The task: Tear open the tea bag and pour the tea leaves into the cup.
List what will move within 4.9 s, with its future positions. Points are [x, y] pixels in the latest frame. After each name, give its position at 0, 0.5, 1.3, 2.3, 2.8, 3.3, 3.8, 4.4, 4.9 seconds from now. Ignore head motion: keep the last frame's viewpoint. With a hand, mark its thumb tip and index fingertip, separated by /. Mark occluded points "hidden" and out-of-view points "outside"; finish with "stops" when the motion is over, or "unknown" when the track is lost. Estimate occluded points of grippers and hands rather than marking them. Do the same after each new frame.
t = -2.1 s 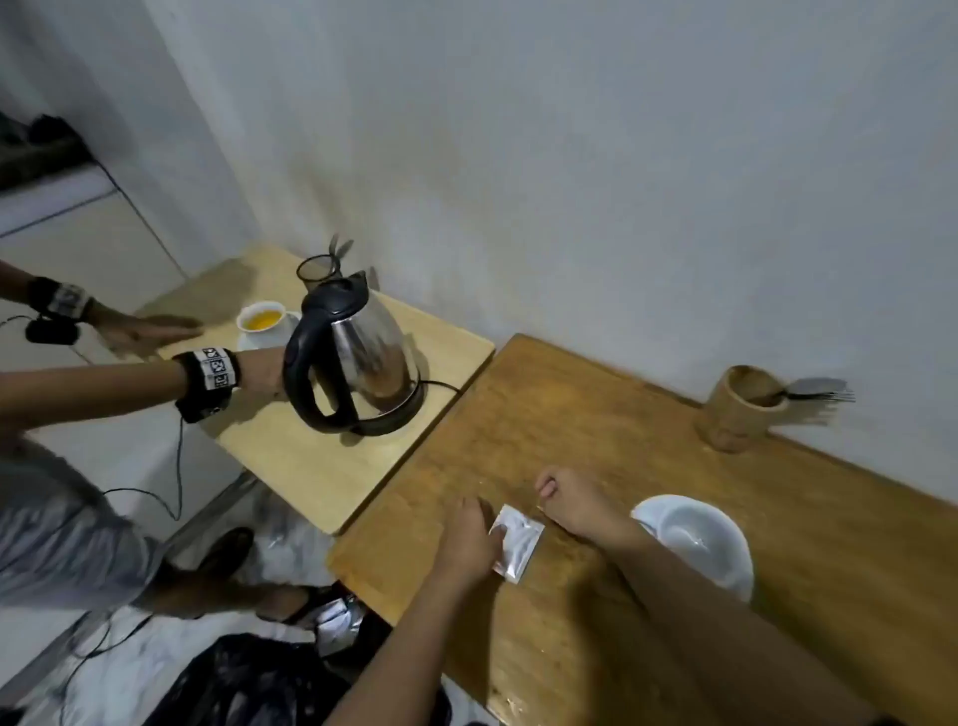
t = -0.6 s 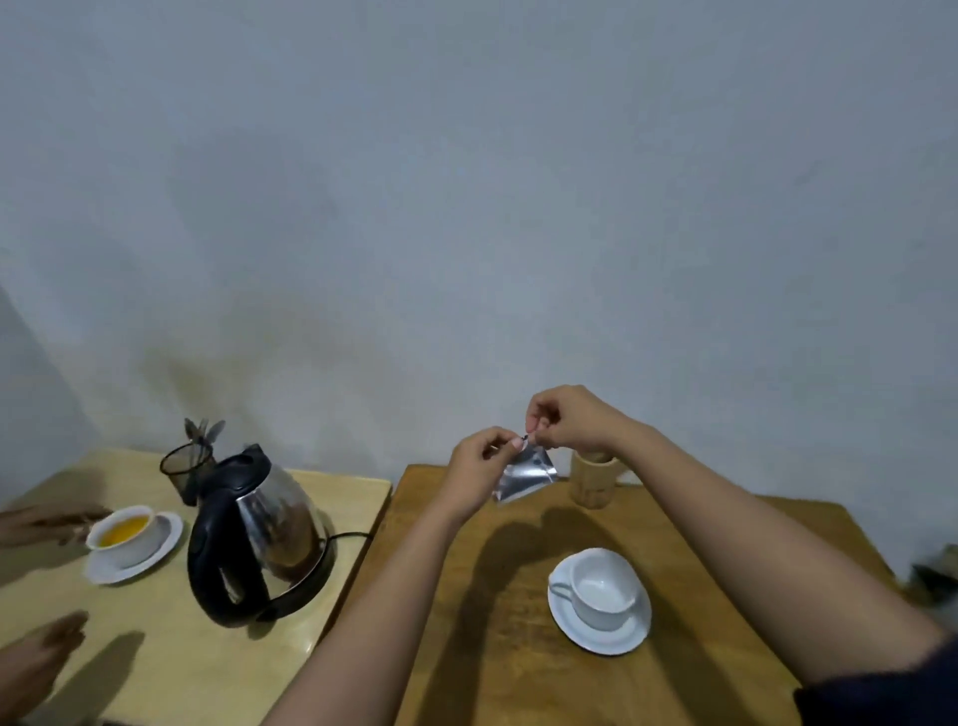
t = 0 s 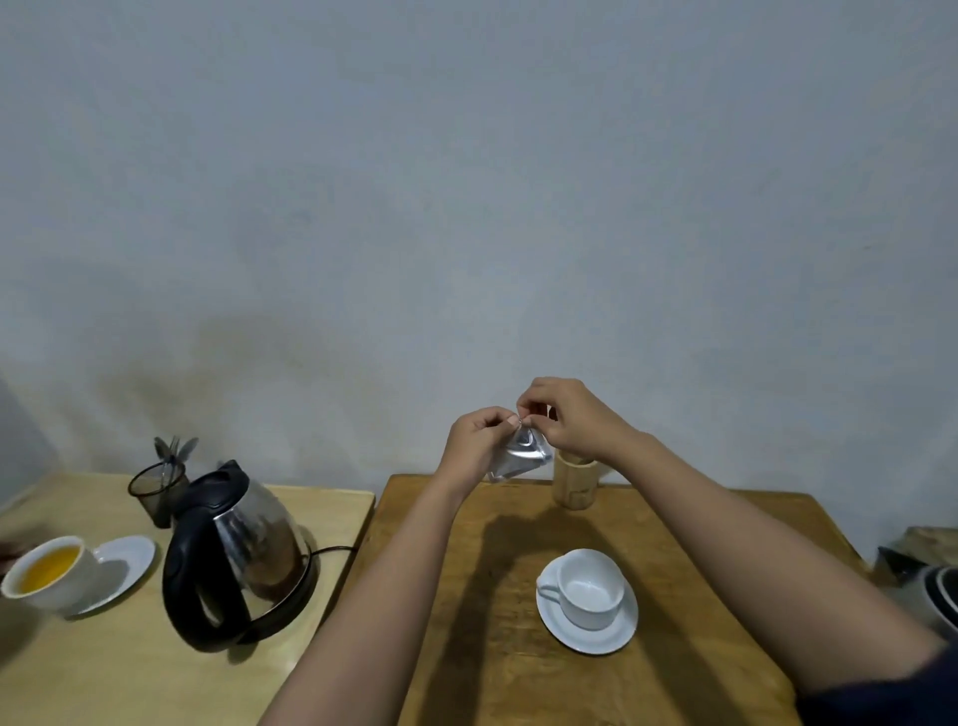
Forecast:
silver foil tea sachet: [521, 452] [515, 447] [517, 457] [476, 466] [445, 442] [412, 453] [379, 559] [412, 555] [549, 501]
narrow silver foil strip: hidden hidden hidden hidden hidden [490, 468] [470, 638] [462, 637] [462, 637]
left hand: [516, 420]/[527, 428] [509, 414]/[520, 423] [509, 419]/[519, 427] [476, 445]/[488, 442] [442, 419]/[445, 417] [399, 428]/[405, 427] [365, 531]/[379, 536] [402, 526]/[412, 528] [535, 478]/[543, 479]
right hand: [527, 418]/[523, 422] [526, 415]/[513, 418] [527, 420]/[521, 423] [501, 441]/[480, 437] [479, 444]/[472, 448] [494, 449]/[489, 454] [485, 620]/[476, 620] [458, 599]/[457, 594] [555, 521]/[555, 521]

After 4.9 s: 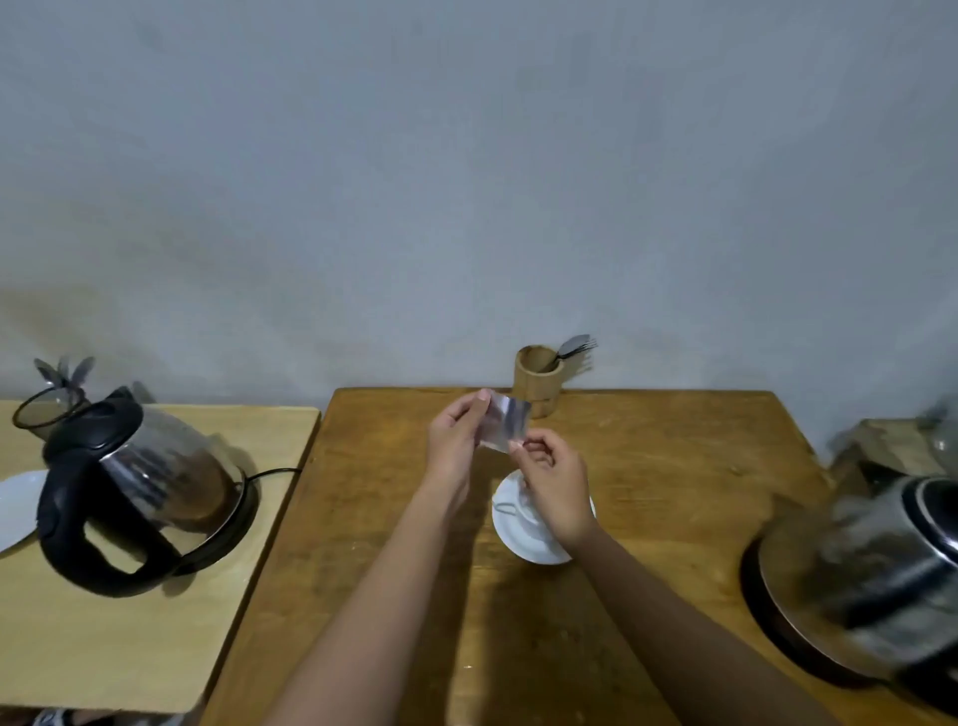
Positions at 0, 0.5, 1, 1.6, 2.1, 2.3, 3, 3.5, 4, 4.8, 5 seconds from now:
silver foil tea sachet: [504, 422] [580, 452] [560, 483] [553, 488] [544, 481] [543, 481] [543, 479] [534, 468] [435, 532] [457, 566] [450, 561]
left hand: [488, 397]/[497, 398] [568, 441]/[568, 399] [554, 464]/[558, 462] [547, 472]/[550, 473] [539, 471]/[538, 481] [536, 468]/[538, 472] [538, 464]/[541, 470] [525, 456]/[529, 457] [414, 524]/[419, 513] [433, 585]/[438, 557] [432, 585]/[436, 553]
right hand: [511, 444]/[511, 444] [604, 446]/[601, 441] [575, 451]/[571, 457] [577, 467]/[568, 477] [565, 468]/[569, 478] [563, 470]/[565, 475] [561, 469]/[565, 474] [551, 465]/[559, 473] [459, 529]/[455, 527] [465, 577]/[462, 562] [466, 582]/[462, 582]

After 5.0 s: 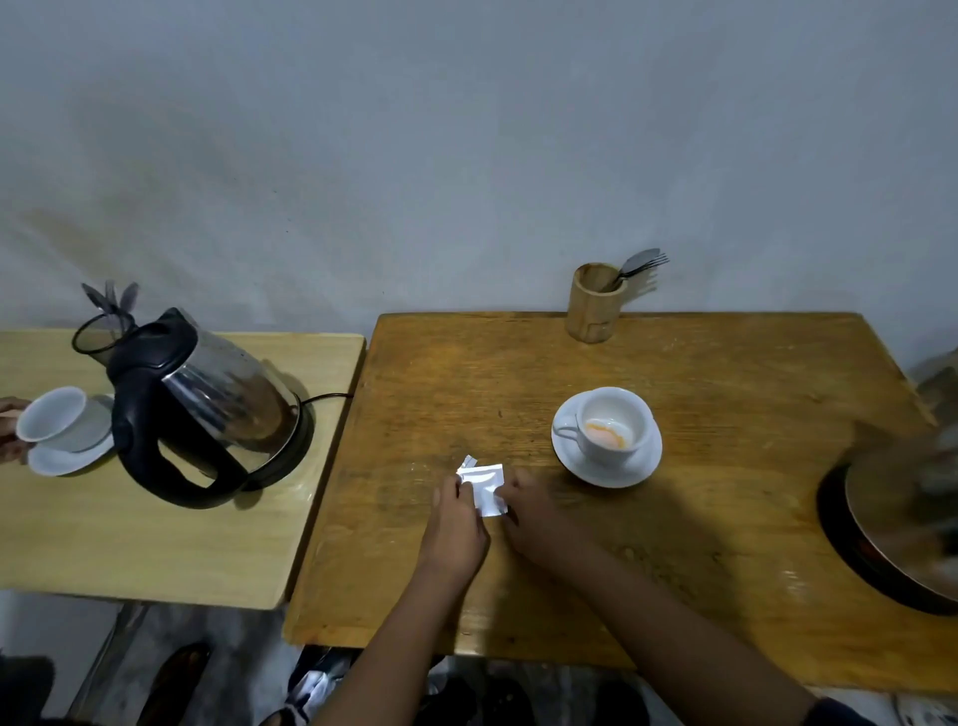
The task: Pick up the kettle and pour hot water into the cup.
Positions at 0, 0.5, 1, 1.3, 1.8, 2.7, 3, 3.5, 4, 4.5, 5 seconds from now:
silver foil tea sachet: [484, 489] [446, 494] stops
steel electric kettle with black handle: [904, 516] [904, 516] [904, 516] outside outside [820, 392] [783, 400] [761, 384] [757, 393] [765, 391] [766, 393]
left hand: [472, 510]/[472, 481] [498, 436]/[502, 436] [540, 413]/[543, 418] [541, 412]/[548, 421] [541, 414]/[547, 422] [545, 424]/[554, 430] [544, 423]/[552, 425] [543, 423]/[544, 422] stops
right hand: [505, 506]/[500, 506] [620, 420]/[606, 413] outside outside outside [851, 305]/[875, 350] [782, 298]/[819, 333] [749, 289]/[786, 323] [750, 298]/[780, 335] stops

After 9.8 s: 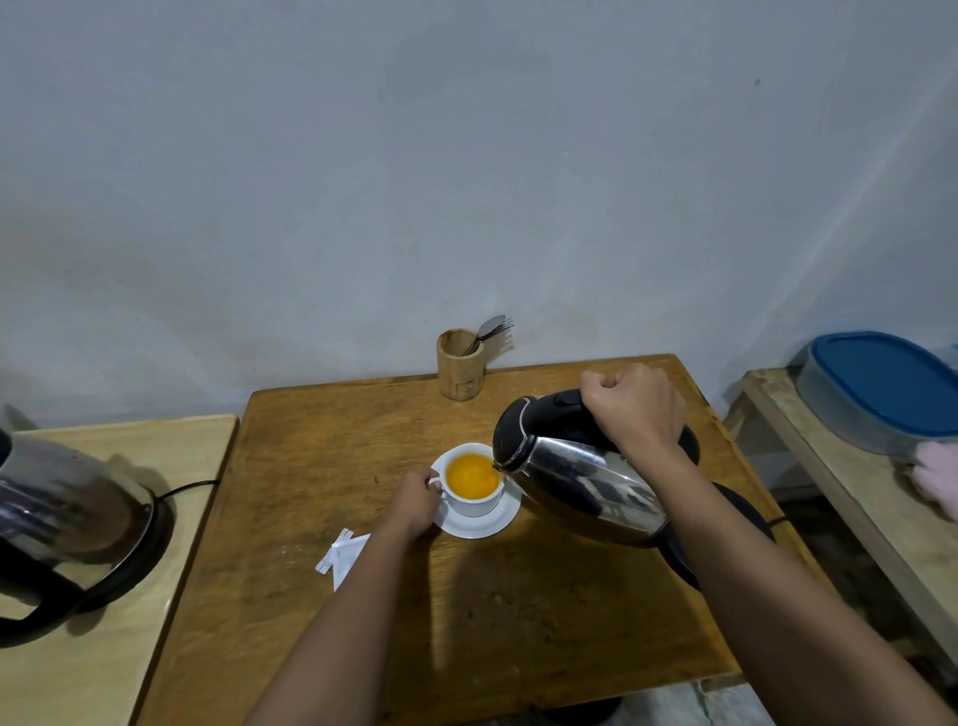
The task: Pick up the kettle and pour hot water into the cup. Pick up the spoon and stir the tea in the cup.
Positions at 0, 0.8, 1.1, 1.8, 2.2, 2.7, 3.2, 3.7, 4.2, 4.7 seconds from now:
steel electric kettle with black handle: [588, 466] [597, 463] [639, 454] [736, 487] [749, 501] [751, 504] [780, 500] stops
right hand: [601, 374]/[610, 411] [676, 386]/[676, 425] [766, 411]/[745, 438] [898, 509]/[877, 522] [934, 554]/[915, 563] [946, 576]/[896, 583] [686, 430]/[673, 412] [477, 346]/[471, 356] [459, 336]/[459, 346] [458, 333]/[464, 344]

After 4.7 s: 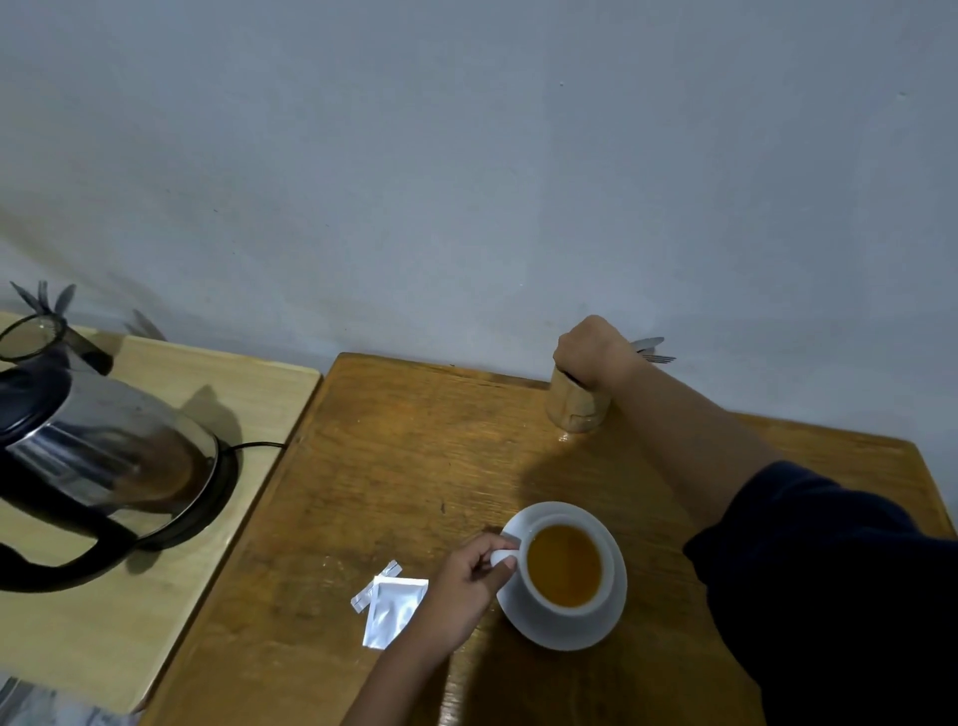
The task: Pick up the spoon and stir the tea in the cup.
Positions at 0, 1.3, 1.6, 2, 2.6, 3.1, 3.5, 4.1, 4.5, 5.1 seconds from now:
metal spoon: [620, 356] [619, 336] [647, 318] [710, 391] [601, 571] [588, 571] [583, 571] [579, 558] [571, 579] [580, 570]
right hand: [589, 347]/[594, 368] [596, 346]/[601, 375] [616, 330]/[605, 338] [724, 372]/[724, 373] [609, 557]/[603, 567] [582, 560]/[575, 558] [594, 533]/[597, 541] [582, 547]/[582, 547] [574, 567]/[571, 565] [580, 554]/[576, 563]

